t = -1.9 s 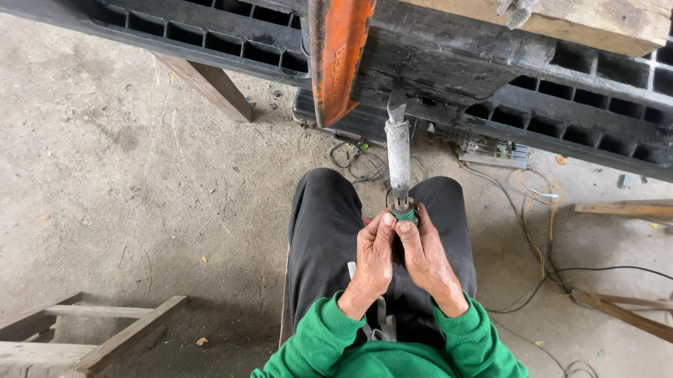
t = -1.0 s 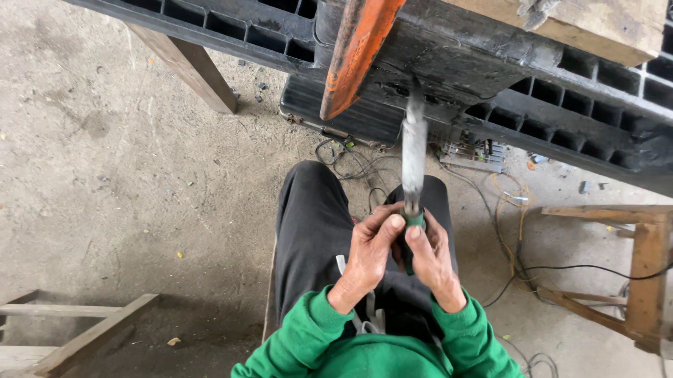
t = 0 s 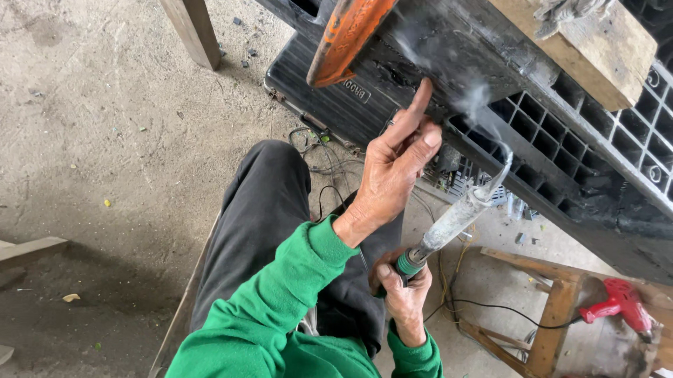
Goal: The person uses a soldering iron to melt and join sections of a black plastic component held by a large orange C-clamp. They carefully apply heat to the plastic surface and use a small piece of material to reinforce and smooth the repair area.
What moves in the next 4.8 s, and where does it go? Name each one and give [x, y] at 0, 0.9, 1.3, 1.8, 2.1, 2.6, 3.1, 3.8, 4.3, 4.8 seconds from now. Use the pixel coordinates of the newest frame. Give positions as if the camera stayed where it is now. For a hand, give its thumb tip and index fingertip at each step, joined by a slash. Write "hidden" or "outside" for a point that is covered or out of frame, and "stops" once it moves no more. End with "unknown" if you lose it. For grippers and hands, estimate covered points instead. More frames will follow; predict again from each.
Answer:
soldering iron with green handle: [444, 229] [442, 231] [441, 226] [430, 220] [419, 202] [421, 197] [425, 195] [426, 195] [416, 204] [414, 204]
left hand: [436, 138]/[427, 88] [431, 123]/[440, 103] [431, 125]/[441, 104] [411, 136]/[416, 124] [394, 238]/[404, 224] [419, 236]/[430, 221] [419, 235]/[428, 230] [418, 236]/[433, 223] [407, 239]/[432, 228] [401, 238]/[425, 237]
right hand: [383, 267]/[391, 260] [391, 270]/[398, 265] [388, 265]/[396, 259] [385, 260]/[392, 255] [396, 248]/[408, 236] [404, 241]/[429, 217] [404, 239]/[426, 217] [407, 243]/[420, 234] [412, 256]/[424, 233] [405, 253]/[420, 234]

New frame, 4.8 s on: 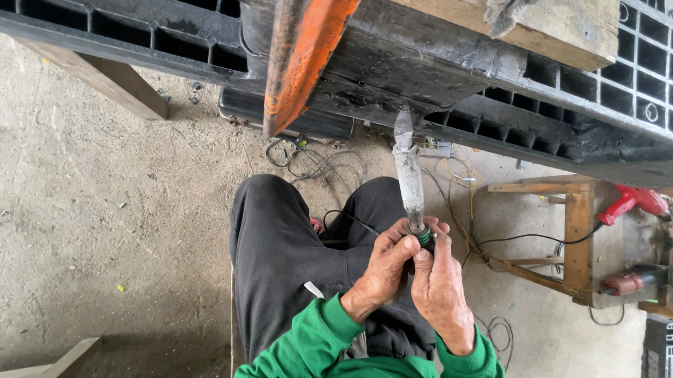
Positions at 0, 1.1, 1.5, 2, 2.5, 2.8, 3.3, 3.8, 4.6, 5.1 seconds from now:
soldering iron with green handle: [412, 195] [413, 193] [409, 191] [399, 200] [402, 200] [404, 192] stops
left hand: [410, 239]/[434, 224] [409, 234]/[416, 224] [408, 233]/[420, 232] [407, 249]/[424, 235] [407, 248]/[425, 241] [406, 240]/[425, 235] [401, 241]/[421, 237] [399, 238]/[420, 237] [398, 234]/[418, 234] [396, 234]/[418, 234]
right hand: [418, 247]/[427, 221] [416, 242]/[424, 219] [415, 243]/[423, 219] [412, 261]/[420, 227] [413, 260]/[421, 226] [413, 253]/[422, 224] [407, 253]/[419, 225] [406, 251]/[419, 224] stops

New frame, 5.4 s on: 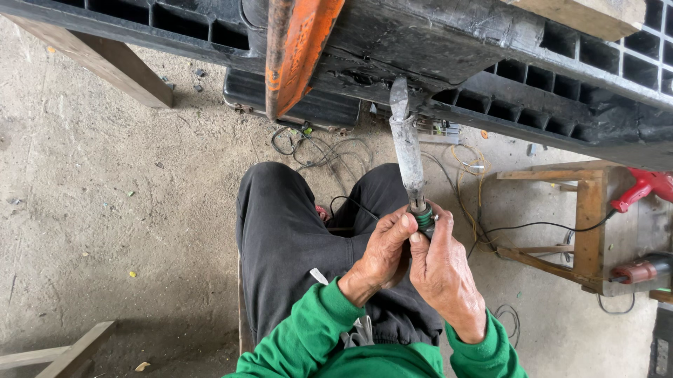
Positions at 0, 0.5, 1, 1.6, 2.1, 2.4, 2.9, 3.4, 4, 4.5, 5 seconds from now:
soldering iron with green handle: [411, 172] [410, 170] [400, 172] [375, 200] [375, 186] [361, 175] [371, 180] [357, 187] [332, 181] [324, 175] [324, 174]
left hand: [408, 216]/[429, 216] [404, 214]/[426, 215] [390, 212]/[415, 213] [373, 245]/[395, 235] [379, 237]/[400, 223] [366, 225]/[380, 222] [381, 232]/[393, 225] [383, 242]/[379, 218] [357, 239]/[349, 214] [349, 227]/[339, 203] [343, 227]/[334, 203]
right hand: [414, 230]/[428, 203] [412, 227]/[426, 201] [394, 230]/[410, 203] [376, 262]/[383, 232] [388, 244]/[389, 217] [377, 232]/[370, 209] [389, 236]/[386, 211] [381, 243]/[368, 223] [350, 230]/[326, 219] [343, 222]/[318, 216] [345, 218]/[309, 213]

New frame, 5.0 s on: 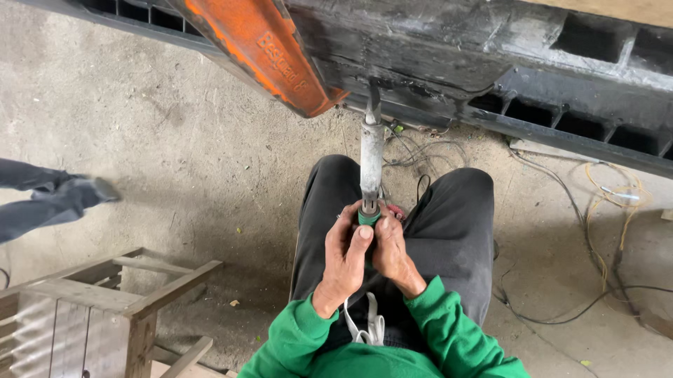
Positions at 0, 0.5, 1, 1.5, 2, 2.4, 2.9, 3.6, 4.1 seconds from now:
soldering iron with green handle: [370, 174] [363, 176] [359, 175] [357, 176] [365, 183] [363, 182] [356, 179] [351, 176] [349, 175]
left hand: [368, 228]/[373, 204] [346, 227]/[350, 205] [340, 223]/[345, 204] [337, 223]/[341, 205] [350, 231]/[354, 210] [349, 231]/[352, 209] [336, 227]/[342, 207] [328, 223]/[336, 204] [326, 222]/[335, 203]
right hand: [386, 222]/[358, 210] [368, 225]/[341, 228] [360, 223]/[332, 226] [357, 224]/[330, 226] [369, 232]/[343, 226] [368, 227]/[348, 236] [355, 226]/[332, 229] [346, 223]/[324, 225] [343, 222]/[323, 226]

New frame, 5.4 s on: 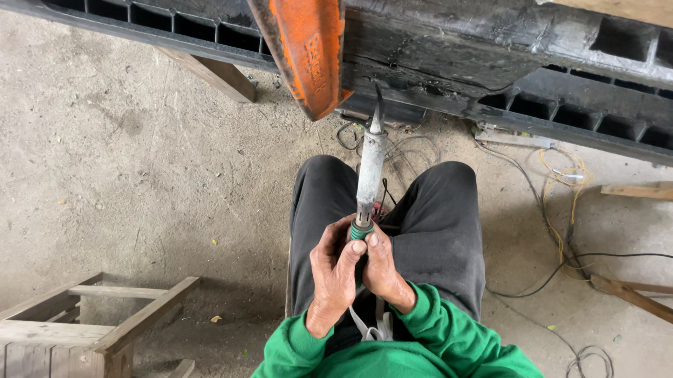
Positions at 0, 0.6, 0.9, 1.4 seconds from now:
right hand: [372, 236]/[353, 244] [374, 226]/[349, 236] [367, 225]/[344, 234] [383, 227]/[351, 220]

